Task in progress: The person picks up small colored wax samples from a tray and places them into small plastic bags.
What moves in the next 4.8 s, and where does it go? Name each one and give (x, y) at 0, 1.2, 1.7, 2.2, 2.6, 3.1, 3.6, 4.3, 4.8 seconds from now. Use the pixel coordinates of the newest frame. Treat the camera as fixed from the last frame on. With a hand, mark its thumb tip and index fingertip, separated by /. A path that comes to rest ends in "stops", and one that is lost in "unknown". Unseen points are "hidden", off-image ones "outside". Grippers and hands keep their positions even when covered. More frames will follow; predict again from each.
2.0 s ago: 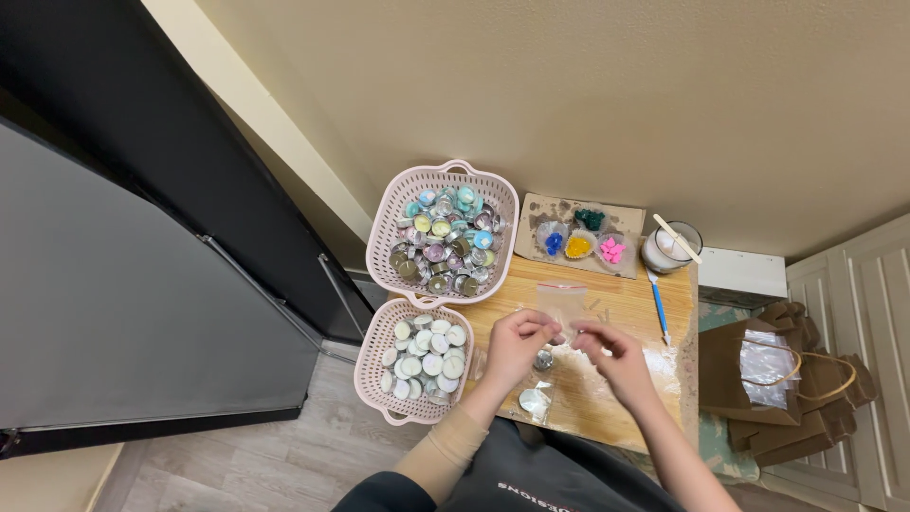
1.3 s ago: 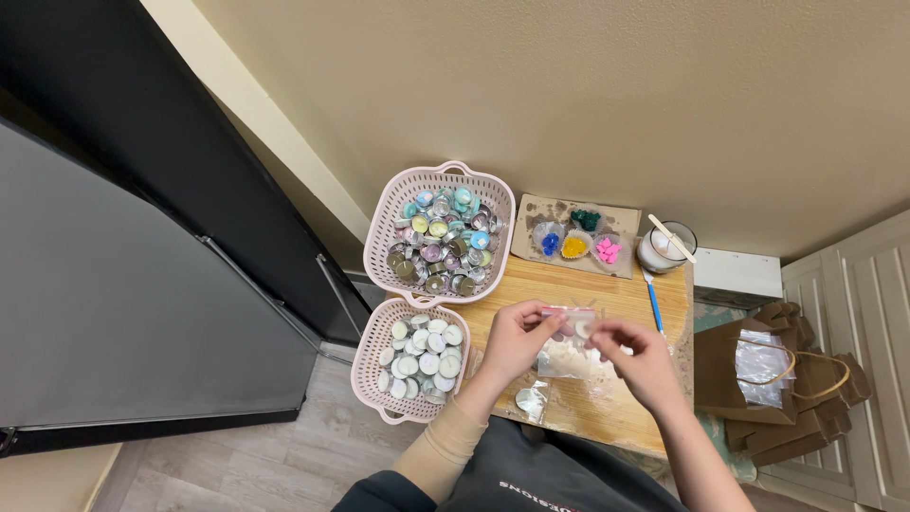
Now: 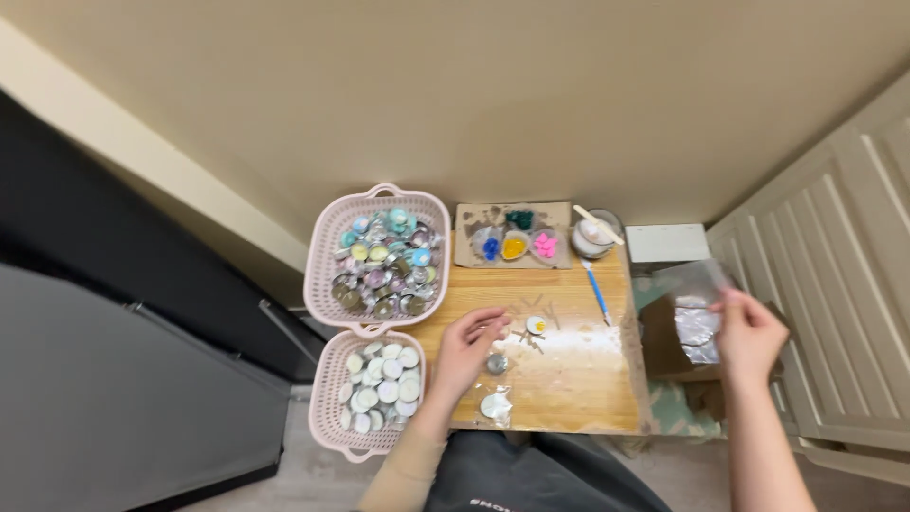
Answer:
empty clear zip bag: (698, 286) (709, 312) hidden hidden hidden hidden hidden hidden hidden
white tealight candle: (536, 326) (536, 326) (549, 321) (525, 331) (522, 342) (497, 331) (498, 333) (486, 317) (407, 352)
yellow wax sample: (540, 327) (540, 327) (553, 322) (529, 335) (527, 343) (503, 331) (504, 333) (521, 316) (557, 248)
left hand: (501, 325)/(504, 311) (479, 329)/(483, 320) (476, 333)/(481, 323) (524, 355)/(514, 299) (526, 374)/(520, 321) (508, 354)/(494, 311) (509, 355)/(498, 313) (492, 333)/(482, 300) (420, 363)/(401, 344)
right hand: (732, 292)/(722, 288) (699, 340)/(712, 314) (549, 337)/(554, 310) (535, 348)/(535, 314) (540, 361)/(530, 319) (527, 339)/(502, 321) (516, 336)/(517, 324) (533, 318)/(535, 308) (564, 247)/(564, 252)

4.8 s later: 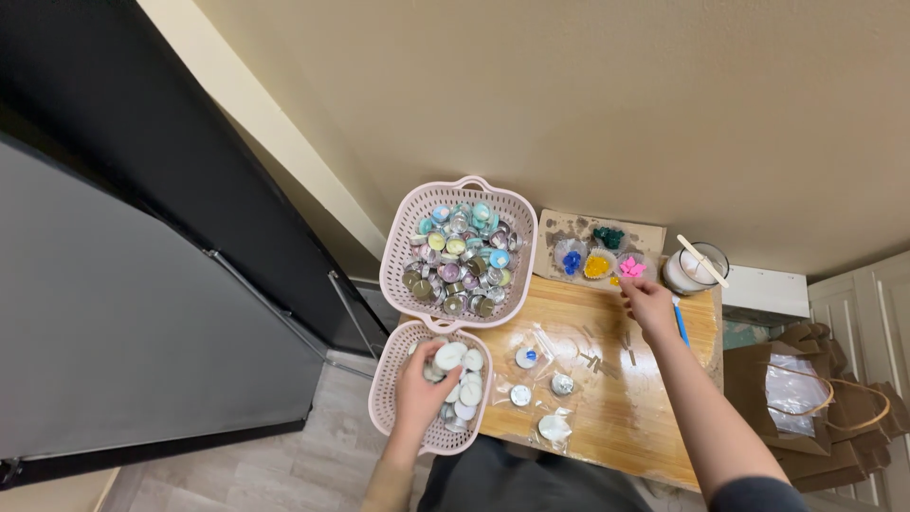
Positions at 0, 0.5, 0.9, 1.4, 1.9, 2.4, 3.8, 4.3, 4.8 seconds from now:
white tealight candle: (449, 356) (439, 371) (441, 364) (433, 361) (423, 350) hidden hidden hidden hidden
small clear zip bag: (533, 351) (533, 351) (533, 351) (533, 351) (534, 350) (550, 358) (632, 377) (637, 391) (648, 418)
tealight with blue wax sample: (526, 357) (526, 357) (526, 357) (526, 357) (527, 357) (546, 360) (628, 370) (632, 388) (636, 412)
left hand: (460, 370)/(444, 346) (447, 384)/(433, 358) (451, 375)/(436, 351) (445, 374)/(427, 350) (437, 365)/(417, 343) (539, 379)/(515, 330) (616, 368)/(616, 362) (612, 360)/(602, 369) (638, 427)/(639, 338)
right hand: (623, 280)/(621, 285) (612, 260)/(614, 263) (632, 243)/(636, 246) (631, 248)/(633, 236) (550, 337)/(566, 323) (573, 337)/(569, 338) (627, 356)/(619, 362) (620, 356)/(622, 363) (639, 362)/(645, 382)

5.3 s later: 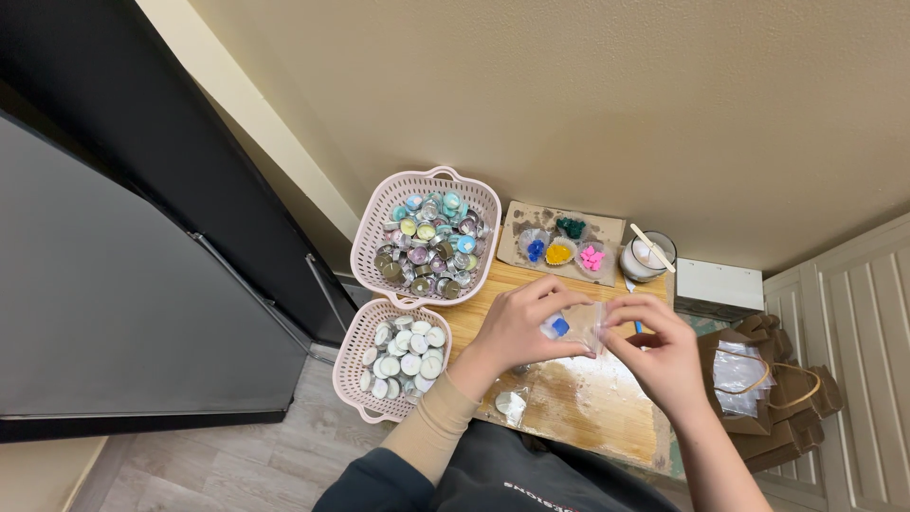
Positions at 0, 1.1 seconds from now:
right hand: (607, 329)/(614, 325) (579, 321)/(569, 324)

